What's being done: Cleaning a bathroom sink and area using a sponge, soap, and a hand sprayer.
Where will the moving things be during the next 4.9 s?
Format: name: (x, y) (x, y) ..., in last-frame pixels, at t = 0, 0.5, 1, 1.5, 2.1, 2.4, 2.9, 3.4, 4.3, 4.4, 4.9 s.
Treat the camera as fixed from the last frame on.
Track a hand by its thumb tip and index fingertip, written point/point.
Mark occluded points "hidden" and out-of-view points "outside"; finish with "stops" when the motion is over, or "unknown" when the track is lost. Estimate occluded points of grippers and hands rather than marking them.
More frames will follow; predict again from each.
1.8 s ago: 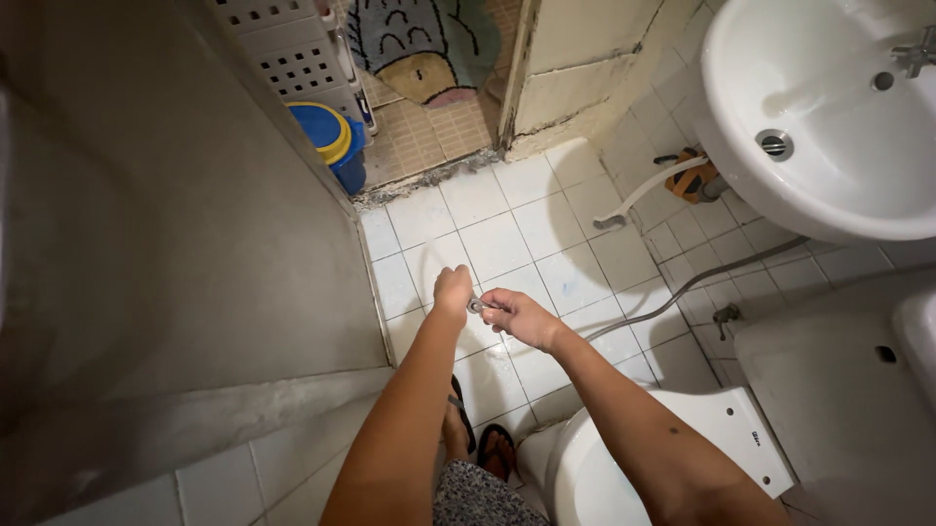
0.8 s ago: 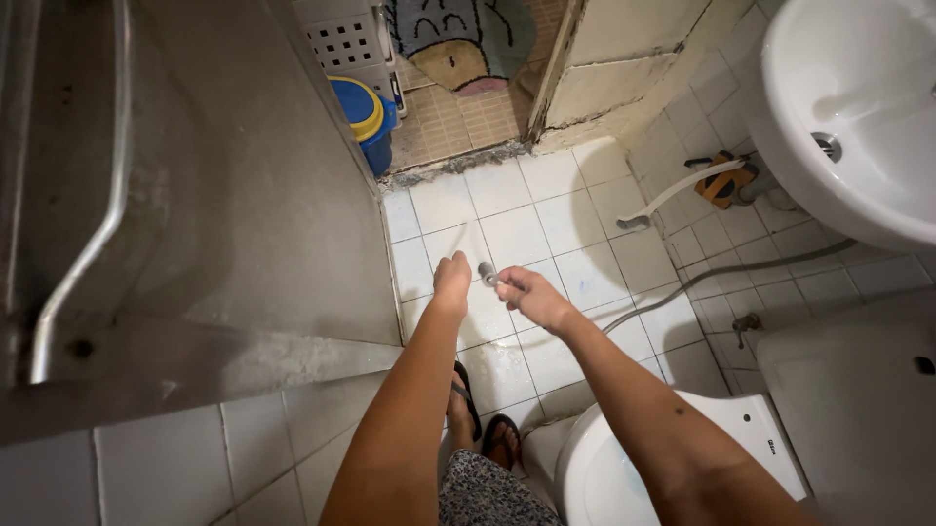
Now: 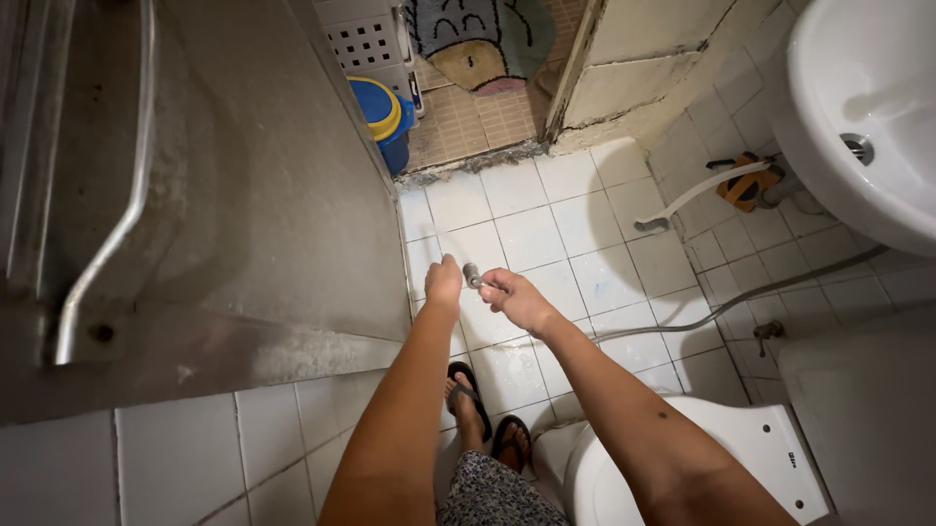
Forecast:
metal hand sprayer with hose: (477, 281) (461, 262) (504, 249) (554, 249) (601, 282) (625, 298) (661, 301) (671, 292) (678, 315) (674, 323) (712, 389)
left hand: (446, 257)/(447, 268) (435, 244)/(446, 260) (455, 245)/(457, 260) (519, 238)/(520, 248) (557, 253)/(555, 263) (585, 260)/(581, 270) (598, 270)/(588, 279) (595, 249)/(588, 260) (613, 251)/(605, 263) (616, 258)/(606, 272) (620, 326)/(609, 333)
right hand: (481, 290)/(478, 289) (465, 272)/(461, 270) (506, 259)/(502, 256) (555, 261)/(552, 257) (600, 292)/(596, 289) (623, 309)/(619, 306) (657, 312)/(655, 307) (671, 304)/(666, 301) (678, 328)/(671, 326) (677, 336)/(669, 331) (716, 404)/(705, 396)

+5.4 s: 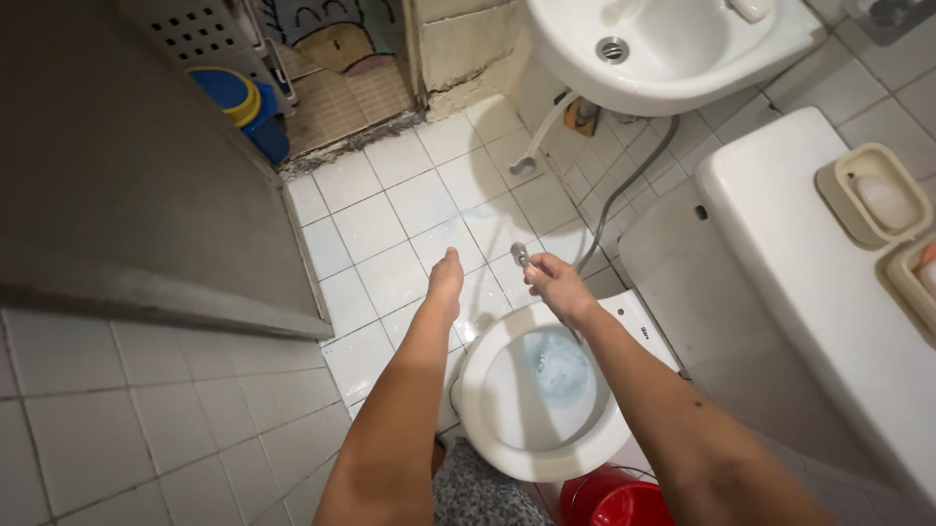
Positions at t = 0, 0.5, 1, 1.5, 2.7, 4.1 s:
metal hand sprayer with hose: (524, 260) (479, 271) (471, 260) (405, 303) (335, 299) (347, 289)
left hand: (450, 250)/(453, 262) (411, 269)/(418, 276) (401, 270)/(409, 279) (383, 283)/(398, 290) (295, 298)/(297, 309) (240, 294)/(193, 312)
right hand: (527, 270)/(523, 268) (486, 284)/(483, 283) (475, 271)/(474, 267) (414, 312)/(409, 311) (341, 306)/(341, 308) (355, 299)/(354, 300)

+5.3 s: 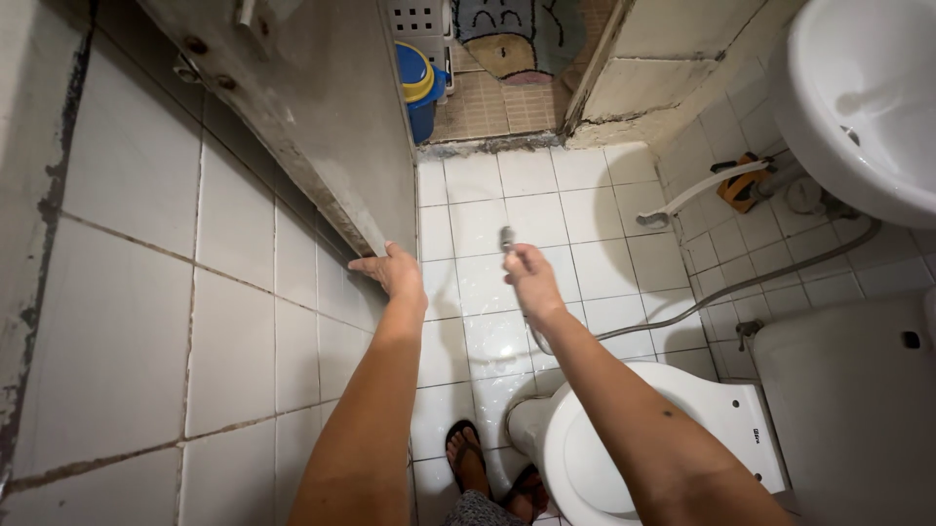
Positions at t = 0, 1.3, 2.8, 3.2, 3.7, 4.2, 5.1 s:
metal hand sprayer with hose: (507, 244) (563, 325) (543, 341) (506, 330) (485, 370) (531, 367) (480, 329)
gray bathroom door: (322, 95) (322, 95) (322, 95) (322, 95) (322, 95) (322, 95) (381, 152)
left hand: (388, 243)/(349, 267) (501, 277)/(488, 282) (496, 304)/(489, 308) (449, 310)/(449, 317) (414, 302)/(417, 313) (402, 297)/(369, 297) (435, 223)/(405, 225)
right hand: (507, 257)/(505, 252) (567, 338)/(562, 331) (549, 351)/(542, 349) (511, 338)/(505, 336) (489, 377)/(485, 379) (540, 379)/(534, 376) (489, 342)/(481, 338)

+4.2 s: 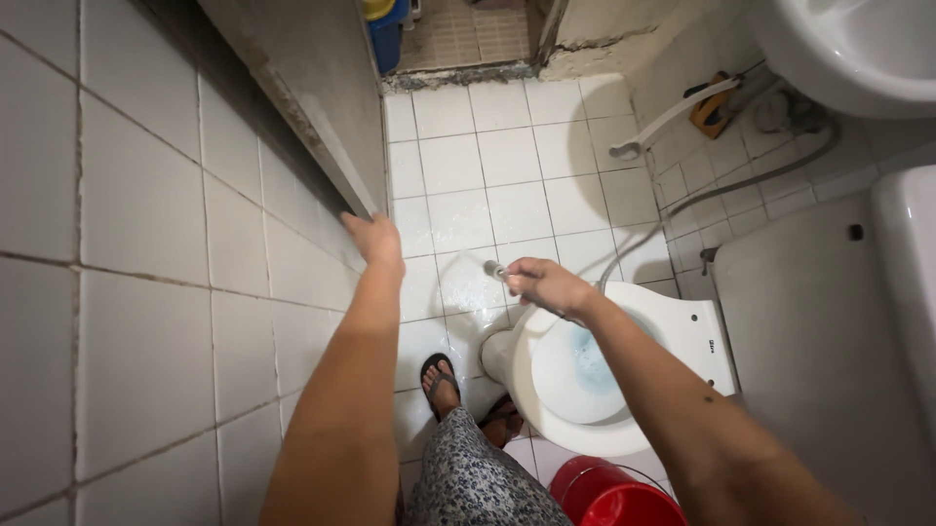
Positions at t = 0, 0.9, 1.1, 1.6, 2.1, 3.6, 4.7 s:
metal hand sprayer with hose: (500, 273) (449, 236) (458, 217) (474, 177) (449, 129) (453, 178) (495, 218)
gray bathroom door: (314, 80) (335, 34) (399, 5) outside outside outside (413, 12)
left hand: (375, 213)/(342, 215) (405, 134)/(375, 138) (438, 125)/(411, 128) (472, 95)/(437, 94) (417, 164)/(428, 170) (429, 184)/(433, 190) (467, 127)/(446, 109)
right hand: (508, 283)/(504, 283) (458, 247)/(451, 245) (466, 229)/(460, 225) (469, 178)/(459, 177) (452, 138)/(447, 136) (460, 184)/(454, 185) (500, 224)/(494, 227)

